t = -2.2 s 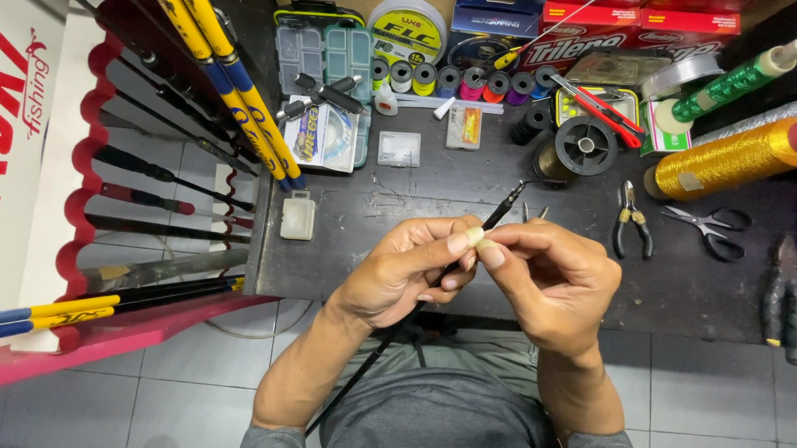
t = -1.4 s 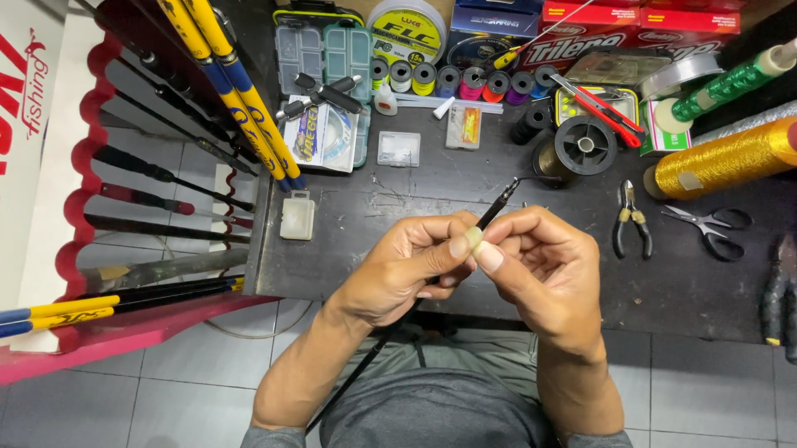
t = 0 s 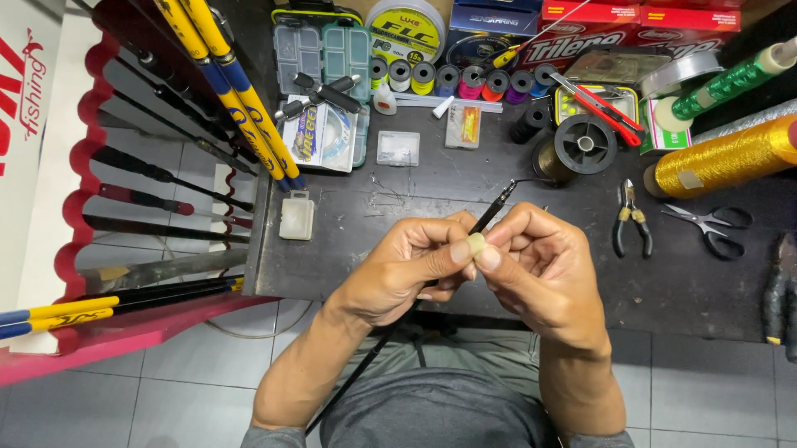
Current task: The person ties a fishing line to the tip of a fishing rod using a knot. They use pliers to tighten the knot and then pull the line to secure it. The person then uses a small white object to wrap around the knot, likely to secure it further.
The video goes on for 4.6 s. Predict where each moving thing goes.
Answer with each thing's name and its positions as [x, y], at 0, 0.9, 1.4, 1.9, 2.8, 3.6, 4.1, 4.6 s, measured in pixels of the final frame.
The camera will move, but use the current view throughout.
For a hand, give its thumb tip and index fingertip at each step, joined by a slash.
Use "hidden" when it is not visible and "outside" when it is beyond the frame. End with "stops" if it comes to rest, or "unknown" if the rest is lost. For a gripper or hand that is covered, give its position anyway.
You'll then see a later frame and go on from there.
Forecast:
right hand: [477, 253]/[482, 250] [477, 258]/[480, 252] [478, 254]/[483, 251] [479, 254]/[481, 253] [516, 243]/[504, 250] [486, 248]/[488, 239] [485, 247]/[485, 248] [486, 245]/[485, 249]

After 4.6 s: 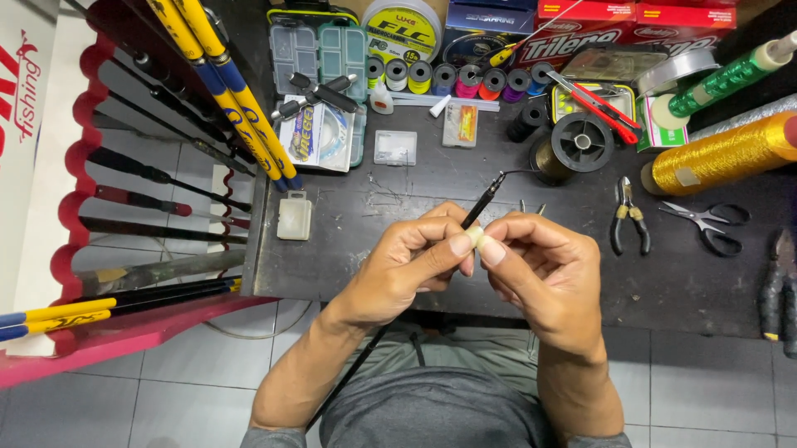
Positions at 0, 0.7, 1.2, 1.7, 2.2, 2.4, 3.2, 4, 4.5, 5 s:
black fishing rod: [405, 300] [352, 265] [344, 246] [345, 235] [351, 238] [359, 244] [388, 270] [389, 269] [389, 270] [382, 267]
left hand: [467, 238]/[468, 272] [388, 199]/[398, 232] [379, 181]/[389, 213] [380, 173]/[389, 206] [392, 178]/[400, 211] [405, 185]/[413, 219] [443, 220]/[445, 255] [443, 220]/[446, 255] [443, 220]/[445, 255] [434, 215]/[435, 250]
right hand: [482, 245]/[481, 249] [444, 175]/[444, 173] [406, 174]/[414, 179] [417, 156]/[420, 158] [418, 155]/[424, 158] [425, 154]/[430, 153] [488, 249]/[508, 240] [481, 242]/[499, 234] [481, 243]/[500, 233] [494, 234]/[509, 226]

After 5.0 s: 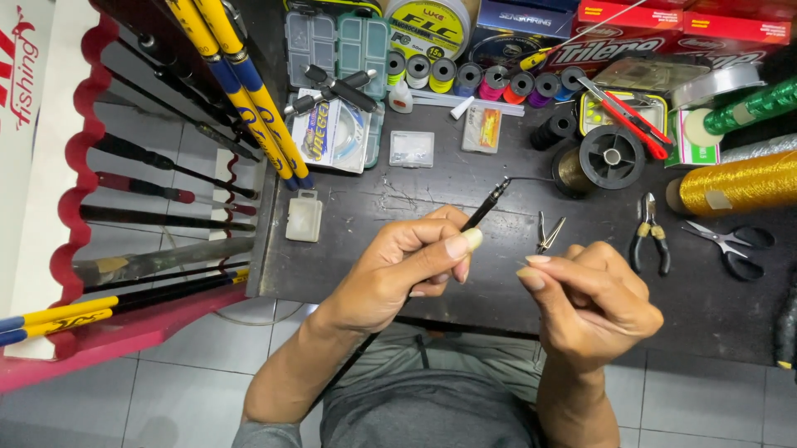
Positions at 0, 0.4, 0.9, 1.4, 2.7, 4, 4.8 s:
black fishing rod: [406, 296] [379, 277] [369, 273] [382, 278] [413, 280] stops
left hand: [465, 244]/[462, 280] [428, 222]/[421, 261] [418, 217]/[411, 256] [433, 224]/[428, 260] [478, 226]/[474, 264] stops
right hand: [522, 261]/[539, 255] [463, 175]/[462, 174] [436, 155]/[438, 151] [438, 157]/[441, 156] [530, 255]/[542, 247] stops

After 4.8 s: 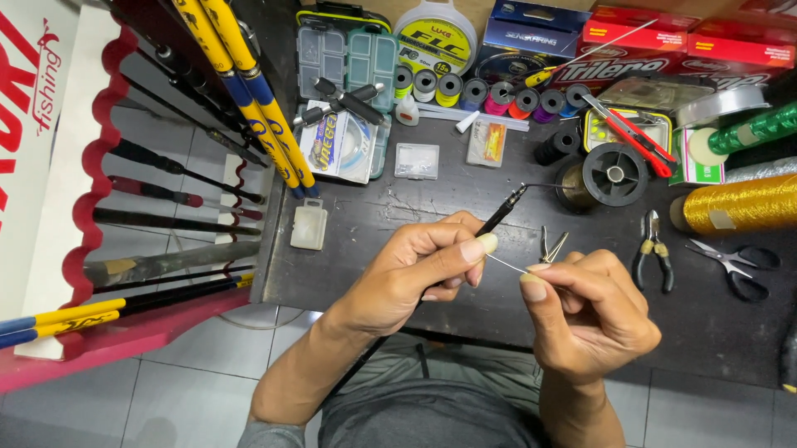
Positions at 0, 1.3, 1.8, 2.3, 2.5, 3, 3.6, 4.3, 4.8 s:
black fishing rod: [417, 299] [418, 298] [399, 291] [383, 280] [369, 280] [369, 295] [382, 314] [391, 320] [394, 320]
short thin piece of fishing line: [508, 265] [508, 268] [493, 218] [483, 184] hidden hidden hidden hidden hidden
left hand: [481, 248]/[477, 286] [483, 248]/[476, 286] [469, 233]/[477, 257] [446, 233]/[457, 249] [426, 236]/[438, 250] [417, 243]/[425, 269] [427, 251]/[425, 282] [429, 257]/[423, 288] [434, 263]/[426, 291]
right hand: [530, 276]/[540, 268] [531, 280]/[542, 272] [576, 229]/[561, 236] [495, 193]/[483, 198] [447, 203]/[450, 209] [408, 193]/[422, 203] stops

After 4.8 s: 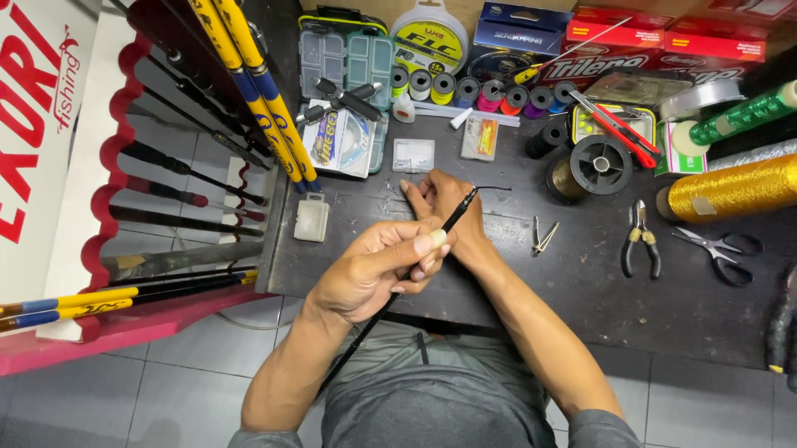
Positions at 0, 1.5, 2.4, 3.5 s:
left hand: [432, 240]/[425, 267] [451, 243]/[450, 273] [452, 244]/[452, 274] [458, 258]/[456, 274]
right hand: [406, 188]/[423, 199] [453, 257]/[469, 262] [454, 257]/[471, 265] [609, 252]/[599, 270]

